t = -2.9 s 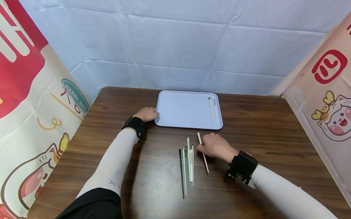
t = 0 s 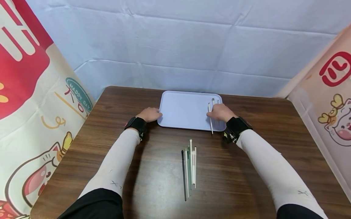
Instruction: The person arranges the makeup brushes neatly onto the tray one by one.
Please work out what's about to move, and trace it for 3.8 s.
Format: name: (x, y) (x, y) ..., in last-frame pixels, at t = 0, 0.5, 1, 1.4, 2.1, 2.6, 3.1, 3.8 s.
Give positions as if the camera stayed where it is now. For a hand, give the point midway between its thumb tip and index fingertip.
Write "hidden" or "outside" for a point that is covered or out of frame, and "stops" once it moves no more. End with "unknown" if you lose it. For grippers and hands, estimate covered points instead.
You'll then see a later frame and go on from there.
right hand: (216, 115) (216, 110) (216, 110) (215, 110) (215, 106) (214, 106) (214, 106) (216, 110)

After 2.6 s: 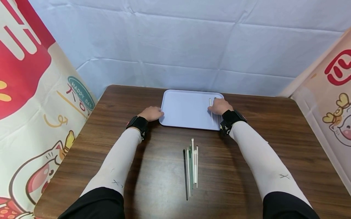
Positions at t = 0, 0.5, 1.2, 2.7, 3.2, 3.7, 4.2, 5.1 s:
right hand: (217, 105) (216, 105) (218, 110) (215, 136) (215, 142) (211, 151) (209, 155) (206, 162)

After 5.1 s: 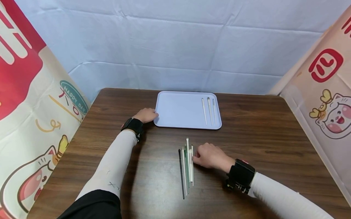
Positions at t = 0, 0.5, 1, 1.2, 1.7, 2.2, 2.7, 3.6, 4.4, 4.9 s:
thin white makeup brush with small dark tip: (192, 165) (192, 166) (195, 166) (197, 166) (198, 164) (198, 161) (200, 156) (200, 146) (199, 136) (199, 130)
right hand: (201, 160) (200, 161) (201, 160) (201, 160) (203, 159) (204, 157) (206, 152) (206, 143) (205, 133) (205, 127)

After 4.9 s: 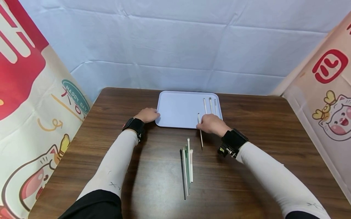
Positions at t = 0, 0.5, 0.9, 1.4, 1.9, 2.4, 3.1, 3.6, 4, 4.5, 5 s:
thin white makeup brush with small dark tip: (200, 130) (201, 125) (200, 121) (200, 119) (200, 116) (201, 114) stops
right hand: (206, 127) (207, 121) (206, 118) (206, 115) (206, 112) (206, 110) stops

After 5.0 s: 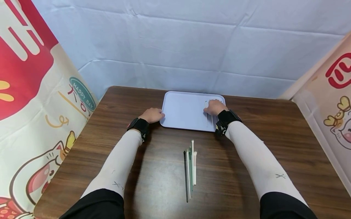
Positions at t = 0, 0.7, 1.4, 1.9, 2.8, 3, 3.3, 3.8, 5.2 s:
right hand: (212, 110) (211, 110) (213, 109) (213, 116) (212, 129) (212, 133) (212, 138) (210, 146) (203, 165)

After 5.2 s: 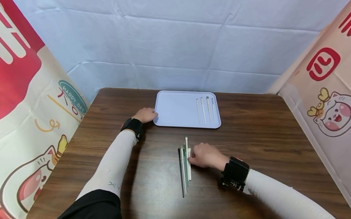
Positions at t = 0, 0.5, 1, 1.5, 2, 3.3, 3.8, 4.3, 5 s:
short thick cream makeup brush: (190, 164) (192, 164) (194, 162) (195, 159) (195, 156) (195, 143) (194, 138) (194, 132) (194, 126)
right hand: (198, 160) (197, 161) (198, 160) (199, 158) (200, 154) (200, 141) (199, 135) (199, 129) (199, 122)

